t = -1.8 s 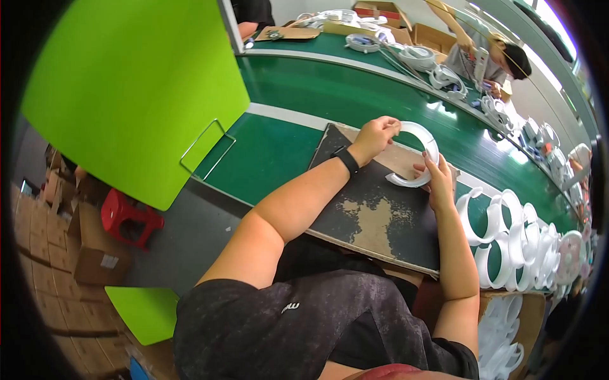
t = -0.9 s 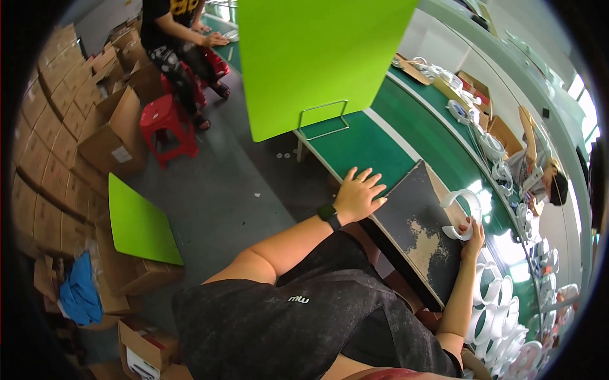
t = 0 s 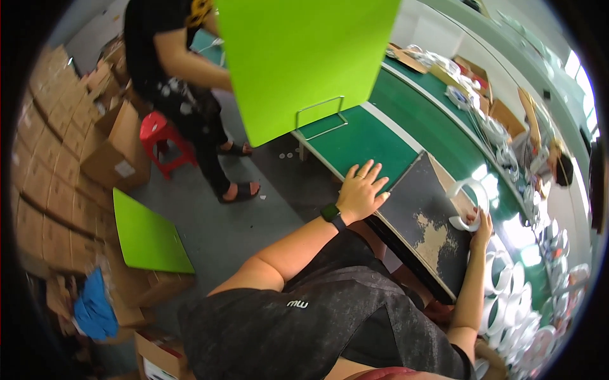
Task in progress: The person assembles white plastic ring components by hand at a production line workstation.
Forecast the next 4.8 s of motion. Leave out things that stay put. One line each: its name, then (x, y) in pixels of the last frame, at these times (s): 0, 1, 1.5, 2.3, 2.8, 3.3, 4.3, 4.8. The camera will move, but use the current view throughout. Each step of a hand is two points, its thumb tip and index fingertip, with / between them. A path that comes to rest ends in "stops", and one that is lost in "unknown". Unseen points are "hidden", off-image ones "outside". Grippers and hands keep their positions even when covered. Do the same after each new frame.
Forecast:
white C-shaped plastic ring: (468, 204) (470, 234) (464, 233) (457, 237) (457, 231) (460, 228) (464, 225) (467, 222)
lime green divider board with wire stand: (300, 57) (300, 57) (300, 57) (300, 57) (300, 57) (300, 57) (308, 60) (330, 58)
left hand: (387, 194)/(386, 178) (372, 197)/(373, 181) (371, 197)/(372, 182) (371, 195)/(376, 181) (371, 195)/(375, 180) (350, 163)/(350, 147) (279, 130)/(271, 130) (319, 137)/(312, 142)
right hand: (483, 210)/(478, 208) (486, 250)/(492, 238) (477, 246)/(482, 233) (476, 242)/(473, 233) (476, 236)/(473, 229) (479, 234)/(476, 229) (482, 231)/(479, 226) (485, 229)/(483, 224)

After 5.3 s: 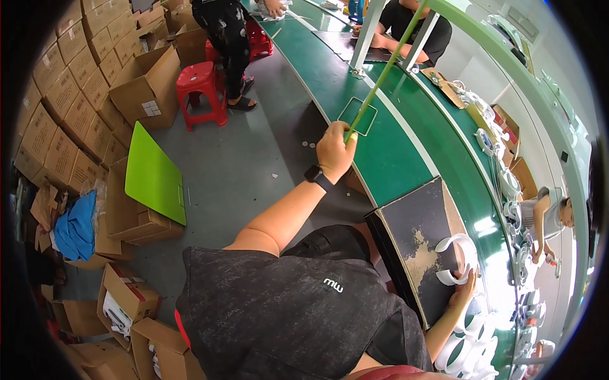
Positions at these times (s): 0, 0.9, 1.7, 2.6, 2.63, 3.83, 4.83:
lime green divider board with wire stand: (387, 66) (382, 62) (361, 48) (327, 45) (327, 45) (320, 39) (315, 37)
left hand: (355, 133)/(348, 130) (347, 123)/(345, 118) (329, 99)/(328, 95) (289, 66)/(288, 60) (289, 65)/(288, 60) (280, 63)/(280, 58) (280, 60)/(276, 53)

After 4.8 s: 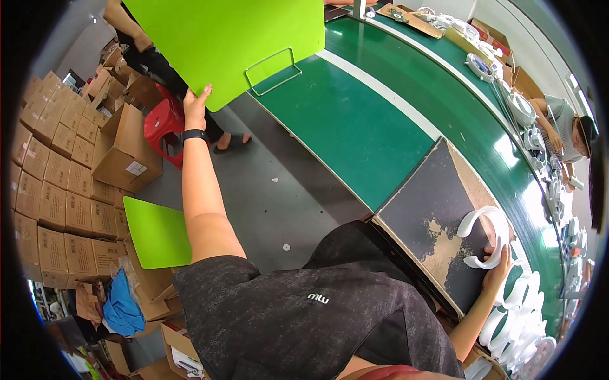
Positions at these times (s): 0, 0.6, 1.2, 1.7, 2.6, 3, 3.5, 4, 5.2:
white C-shaped plastic ring: (484, 237) (483, 239) (482, 238) (483, 238) (483, 237) (481, 236) (478, 235) (477, 238) (492, 212)
lime green divider board with wire stand: (233, 40) (232, 30) (229, 29) (227, 32) (225, 32) outside stops
left hand: (210, 85)/(204, 78) (215, 88)/(210, 79) (225, 90)/(221, 85) (227, 88)/(223, 82) (227, 87)/(198, 83) (208, 84)/(170, 91) (399, 210)/(428, 183) (510, 195)/(503, 175) (503, 180)/(500, 184)

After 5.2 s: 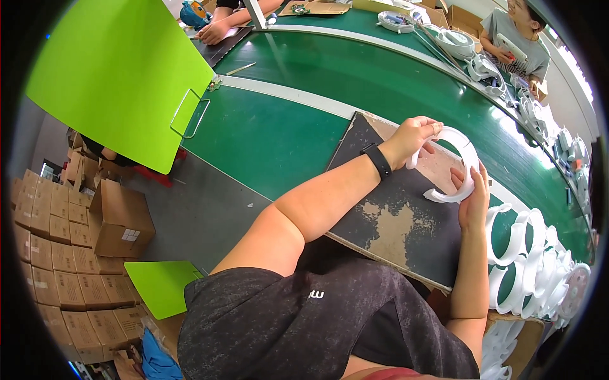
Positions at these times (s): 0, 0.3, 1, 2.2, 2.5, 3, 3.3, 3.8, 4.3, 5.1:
left hand: (440, 125)/(442, 130) (442, 126)/(442, 126) (445, 138)/(445, 140) (445, 134)/(441, 128) (447, 142)/(441, 128) (449, 155)/(444, 130) (449, 154)/(444, 130) (449, 147)/(443, 130) (456, 146)/(444, 133) (443, 128)/(430, 121)
right hand: (475, 168)/(473, 157) (474, 167)/(468, 156) (475, 164)/(465, 157) (478, 166)/(474, 150) (482, 172)/(476, 152) (485, 184)/(482, 158) unknown

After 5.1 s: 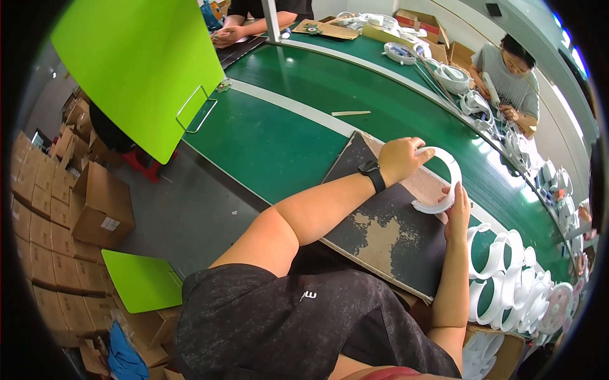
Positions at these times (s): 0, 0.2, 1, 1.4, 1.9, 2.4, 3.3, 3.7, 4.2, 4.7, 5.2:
white C-shaped plastic ring: (437, 180) (438, 182) (435, 184) (433, 182) (477, 180) (437, 183) (459, 170) (454, 167) (484, 179) (448, 173) (443, 167)
left hand: (433, 152)/(421, 147) (434, 155)/(423, 147) (423, 126)/(427, 132) (423, 125)/(426, 130) (421, 122)/(425, 128) (423, 127)/(432, 138) (410, 124)/(418, 134) (415, 127)/(426, 140) (402, 116)/(416, 120) (437, 146)/(442, 161) (423, 137)/(426, 150)
right hand: (460, 184)/(449, 184) (463, 185)/(451, 190) (467, 181)/(454, 178) (465, 181)/(453, 177) (482, 191)/(466, 174) (463, 182)/(454, 179) (466, 182)/(459, 174) (464, 180)/(457, 173) (477, 191)/(466, 178) (466, 183)/(459, 179) (473, 187)/(475, 171)

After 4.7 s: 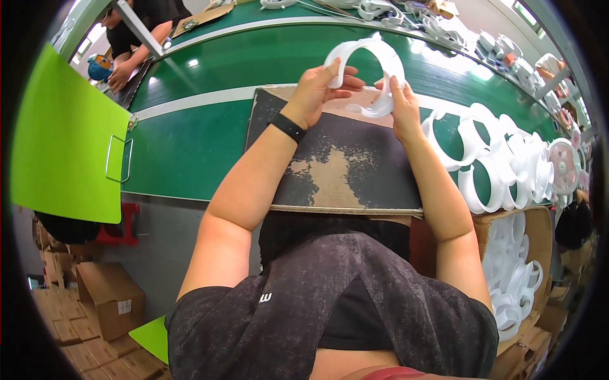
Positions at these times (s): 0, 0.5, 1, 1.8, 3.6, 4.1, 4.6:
white C-shaped plastic ring: (366, 76) (357, 73) (350, 69) (352, 91) (345, 123) (342, 123) (347, 120)
left hand: (334, 55)/(352, 68) (320, 56)/(332, 67) (307, 46)/(327, 60) (316, 55)/(332, 65) (326, 65)/(345, 71) (328, 59)/(339, 72) (316, 52)/(340, 71)
right hand: (394, 78)/(384, 78) (399, 76)/(395, 61) (381, 99)/(388, 63) (405, 81)/(394, 83) (365, 84)/(361, 91) (366, 84)/(361, 103) (372, 85)/(363, 88)

